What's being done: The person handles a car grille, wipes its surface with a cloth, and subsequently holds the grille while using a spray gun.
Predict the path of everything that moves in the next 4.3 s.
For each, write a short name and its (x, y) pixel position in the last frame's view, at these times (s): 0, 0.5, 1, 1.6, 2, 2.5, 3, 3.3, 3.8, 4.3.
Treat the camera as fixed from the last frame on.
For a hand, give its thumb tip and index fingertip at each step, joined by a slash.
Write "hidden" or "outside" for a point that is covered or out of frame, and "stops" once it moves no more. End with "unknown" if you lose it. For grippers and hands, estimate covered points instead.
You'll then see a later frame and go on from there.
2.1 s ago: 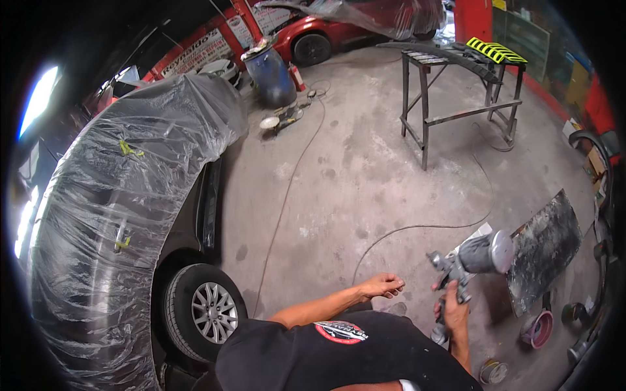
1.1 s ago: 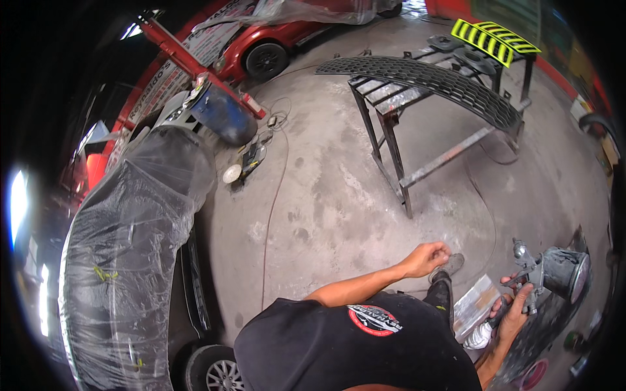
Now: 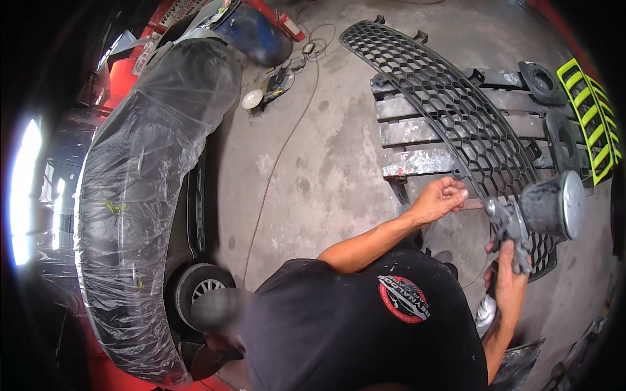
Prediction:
gray metal spray gun with paint cup: (523, 217) (503, 184) (507, 178) (508, 159) (522, 168) (524, 166) (526, 172) (513, 161) (511, 159) (537, 172)
black honeycomb car grille: (460, 122) (460, 122) (460, 122) (460, 122) (460, 122) (460, 122) (460, 122) (460, 122) (355, 184) (370, 178)
left hand: (463, 190)/(463, 188) (450, 187)/(455, 184) (412, 183)/(408, 175) (436, 193)/(425, 156) (480, 264)/(485, 258) (492, 246)/(492, 244) (501, 250)/(500, 261) (479, 242)/(484, 228) (391, 167)/(377, 140) (401, 157)/(390, 131)
right hand: (508, 240)/(495, 249) (485, 205)/(485, 219) (491, 200)/(483, 220) (493, 166)/(485, 193) (511, 174)/(496, 197) (513, 176)/(499, 198) (520, 179)/(507, 200) (504, 171)/(496, 188) (501, 170)/(493, 181) (524, 182)/(514, 205)

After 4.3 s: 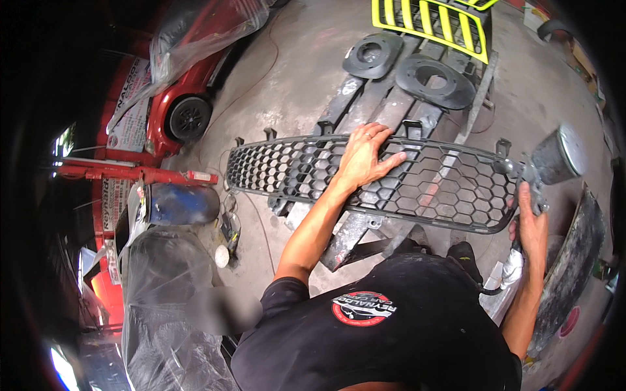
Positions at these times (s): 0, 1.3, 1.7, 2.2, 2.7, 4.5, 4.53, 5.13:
gray metal spray gun with paint cup: (537, 172) (514, 215) (515, 242) (536, 265) (431, 213) (382, 236) (386, 236) (379, 241)
black honeycomb car grille: (370, 178) (460, 176) (431, 174) (399, 137) (301, 158) (303, 238) stops
left hand: (401, 157)/(390, 131) (447, 185)/(422, 173) (397, 145)/(382, 144) (333, 97)/(336, 96) (277, 121)/(279, 107) (303, 248)/(304, 242) stops
right hand: (525, 182)/(514, 204) (502, 233)/(489, 252) (505, 258)/(489, 264) (523, 289)/(506, 284) (414, 239)/(417, 254) (367, 252)/(370, 268) (371, 250)/(374, 266) (368, 256)/(371, 269)

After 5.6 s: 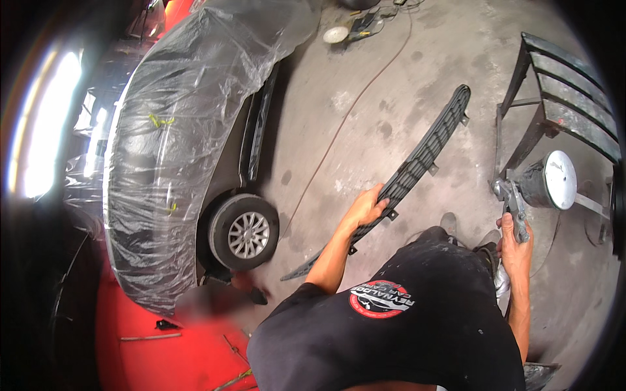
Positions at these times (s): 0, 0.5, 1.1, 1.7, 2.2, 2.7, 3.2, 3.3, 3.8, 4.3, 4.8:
gray metal spray gun with paint cup: (524, 193) (569, 213) hidden (577, 211) (564, 209) (586, 216) (574, 160) (558, 161) (552, 180) (558, 142) (547, 169)
black honeycomb car grille: (399, 188) (436, 74) (505, 164) (492, 45) (420, 97) (377, 178) (383, 188) (381, 185) (366, 165) (426, 123) (449, 57)
left hand: (387, 202)/(385, 193) (407, 107)/(402, 97) (454, 211)/(449, 192) (477, 153)/(462, 135) (332, 116)/(337, 101) (270, 201)/(288, 185) (293, 230)/(311, 204) (295, 228)/(313, 201) (302, 217)/(325, 185) (408, 191)/(413, 177) (447, 206)/(443, 194)
right hand: (506, 212)/(501, 225) (547, 240)/(535, 243) unknown

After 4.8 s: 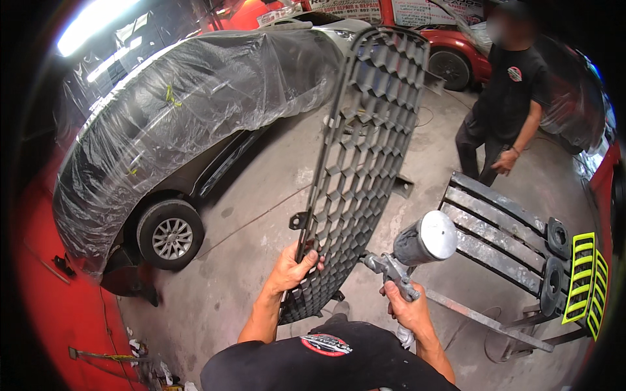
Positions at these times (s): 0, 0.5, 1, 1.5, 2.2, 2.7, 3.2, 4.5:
gray metal spray gun with paint cup: (406, 259) (518, 229) (455, 167) (368, 253) (409, 216) (394, 250) (386, 273) (324, 279)
black honeycomb car grille: (360, 171) (419, 159) (357, 130) (251, 170) (275, 170) (251, 220) (229, 231) (246, 280)
left hand: (316, 252)/(320, 249) (346, 239)/(348, 233) (320, 202)/(327, 193) (217, 194)/(236, 188) (267, 223)/(273, 220) (199, 209)/(213, 206) (214, 232)/(228, 230) (256, 301)/(268, 305)
right hand: (389, 282)/(387, 294) (474, 251)/(467, 230) (414, 211)/(401, 199) (348, 282)/(362, 285) (381, 251)/(383, 243) (378, 268)/(382, 279) (382, 276)/(386, 289) (329, 298)/(333, 305)

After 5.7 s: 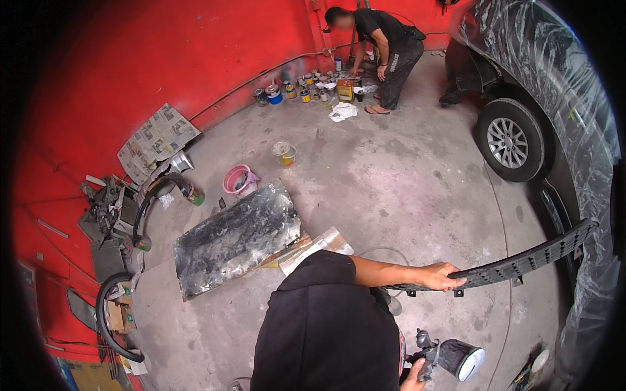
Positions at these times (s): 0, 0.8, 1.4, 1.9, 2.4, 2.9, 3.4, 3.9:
black honeycomb car grille: (489, 274) (491, 270) (487, 279) (487, 281) (488, 285) (484, 286) (484, 285) (486, 273)
left hand: (466, 281)/(453, 287) (462, 279)/(449, 286) (458, 288)/(446, 292) (458, 290)/(446, 294) (459, 295)/(451, 297) (457, 297)/(449, 298) (458, 295)/(452, 296) (460, 286)/(452, 289)

